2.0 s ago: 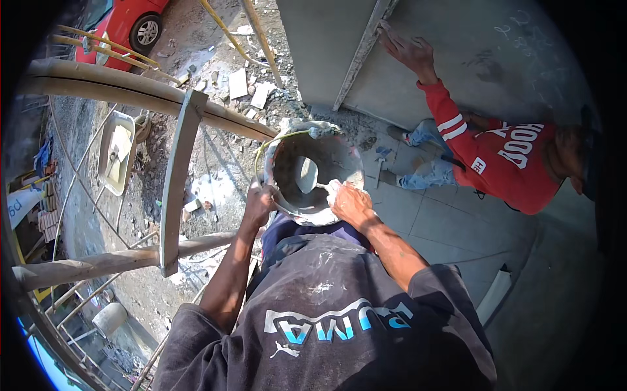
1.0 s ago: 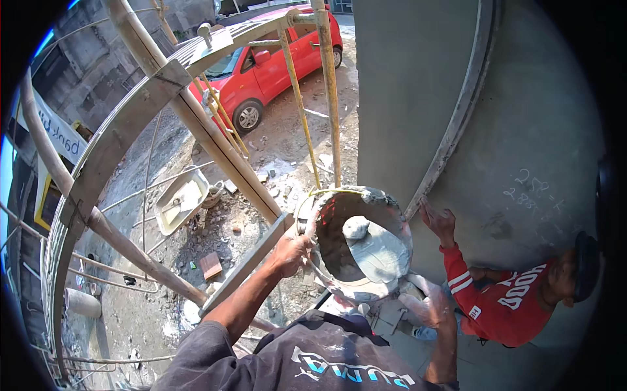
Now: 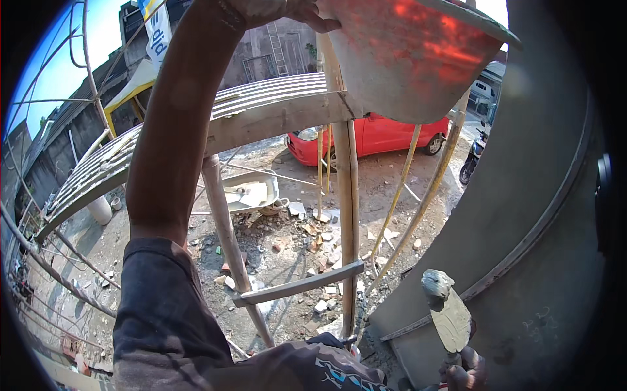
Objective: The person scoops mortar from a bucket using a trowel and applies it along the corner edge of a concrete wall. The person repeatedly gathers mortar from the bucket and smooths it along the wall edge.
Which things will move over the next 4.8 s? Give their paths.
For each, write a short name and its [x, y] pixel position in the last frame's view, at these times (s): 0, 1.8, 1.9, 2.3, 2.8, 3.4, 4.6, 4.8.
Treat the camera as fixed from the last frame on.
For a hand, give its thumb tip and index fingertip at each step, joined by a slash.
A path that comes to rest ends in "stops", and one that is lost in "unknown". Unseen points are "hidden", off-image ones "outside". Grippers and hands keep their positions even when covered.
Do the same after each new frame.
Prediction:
rounded trowel with wooden handle: [451, 325] [420, 315] [433, 316] [482, 322] [505, 288] [498, 272] [494, 267] [505, 270]
right hand: [451, 363]/[457, 346] [411, 368]/[422, 345] [412, 368]/[438, 343] [456, 359]/[463, 348] [481, 322]/[499, 313] [474, 307]/[495, 296] [479, 305]/[497, 295] [487, 301]/[503, 294]

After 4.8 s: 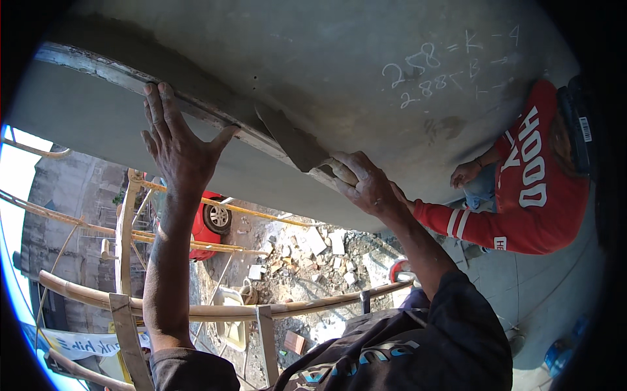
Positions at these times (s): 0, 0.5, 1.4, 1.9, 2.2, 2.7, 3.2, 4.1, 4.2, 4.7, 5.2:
rounded trowel with wooden handle: [299, 147] [272, 157] [284, 177] [314, 169] [309, 164] [321, 171] [346, 192] [245, 128] [246, 113] [256, 124] [303, 148]
right hand: [337, 181]/[334, 154] [327, 183]/[318, 154] [338, 199]/[330, 174] [345, 200]/[342, 177] [344, 205]/[340, 179] [350, 207]/[349, 185] [367, 229]/[370, 202] [294, 190]/[301, 161] [301, 184]/[300, 148] [301, 173]/[294, 138] [335, 181]/[332, 155]

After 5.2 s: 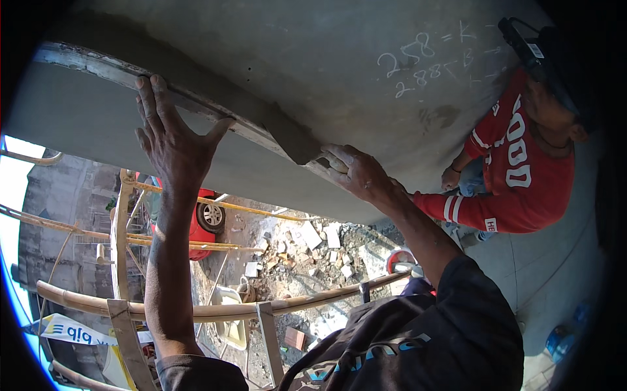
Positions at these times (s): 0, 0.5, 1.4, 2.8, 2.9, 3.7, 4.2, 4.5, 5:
rounded trowel with wooden handle: [298, 141] [326, 171] [244, 101] [344, 179] [335, 165] [306, 180] [335, 177] [306, 165] [216, 87]
right hand: [332, 172]/[327, 147] [356, 197]/[353, 177] [293, 134]/[287, 108] [367, 210]/[368, 195] [358, 196]/[359, 180] [338, 200]/[337, 183] [351, 209]/[361, 194] [323, 201]/[340, 193] [259, 139]/[277, 127]

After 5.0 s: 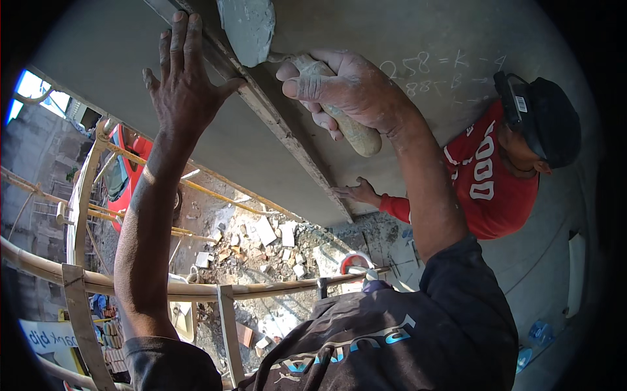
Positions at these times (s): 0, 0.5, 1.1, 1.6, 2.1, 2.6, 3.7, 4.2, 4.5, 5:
rounded trowel with wooden handle: [257, 41] [239, 62] [273, 102] [266, 84] [221, 54] [276, 111] [246, 69] outside outside [204, 13]
right hand: [286, 94]/[295, 94] [274, 106]/[282, 87] [302, 135]/[308, 122] [295, 134]/[301, 115] [269, 101]/[277, 85] [304, 144]/[310, 135] [259, 126]/[287, 121] [185, 20]/[219, 17] [211, 27]/[232, 16] [248, 48]/[263, 38]

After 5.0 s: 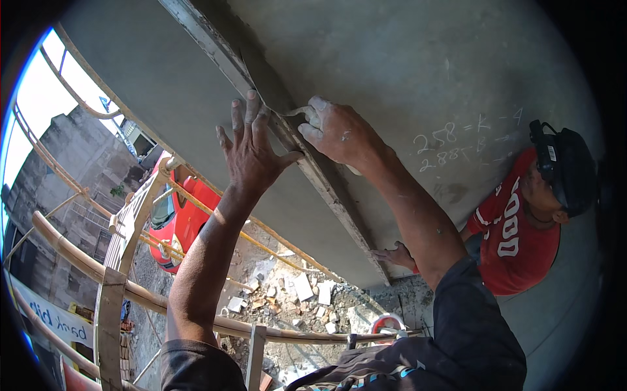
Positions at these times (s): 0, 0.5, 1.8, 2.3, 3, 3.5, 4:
rounded trowel with wooden handle: [269, 90] [339, 214] [327, 273] [310, 328] [265, 318] [196, 276] [141, 252]
right hand: [306, 127]/[317, 117] [359, 253]/[365, 236] [355, 294]/[350, 279] [334, 359]/[336, 347] [292, 359]/[295, 351] [220, 319]/[222, 313] [149, 284]/[160, 275]

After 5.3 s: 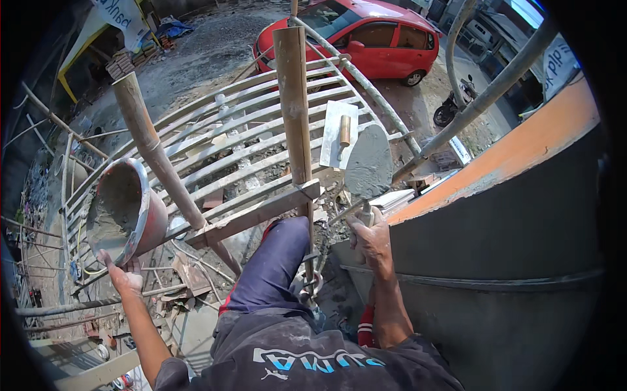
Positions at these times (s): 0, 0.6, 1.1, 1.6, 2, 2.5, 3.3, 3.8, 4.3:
mortar-caked red bucket with yellow handle: [125, 213] [123, 245] [135, 198] [250, 99] [372, 111] [369, 144] [371, 129] [356, 90] [351, 100]
rounded trowel with wooden handle: [368, 169] [364, 109] [323, 88] [375, 183] [420, 277] [375, 146] [389, 131] [455, 195] [472, 293]
flat rectangular plastering float: [340, 134] [338, 135] [302, 111] hidden hidden hidden hidden hidden hidden
left hand: [99, 251]/[113, 249] [90, 260]/[89, 260] [104, 167]/[102, 166] [115, 54]/[130, 38] [353, 51]/[357, 43] [366, 89]/[373, 81] [359, 78]/[364, 69] [332, 63]/[330, 62] [325, 80]/[320, 96]
right hand: [350, 219]/[355, 212] [337, 141]/[340, 144] [301, 117]/[312, 118] [358, 214]/[371, 212] [396, 302]/[397, 299] [384, 177]/[393, 174] [401, 170]/[394, 168] [450, 245]/[439, 231] [440, 340]/[441, 323]

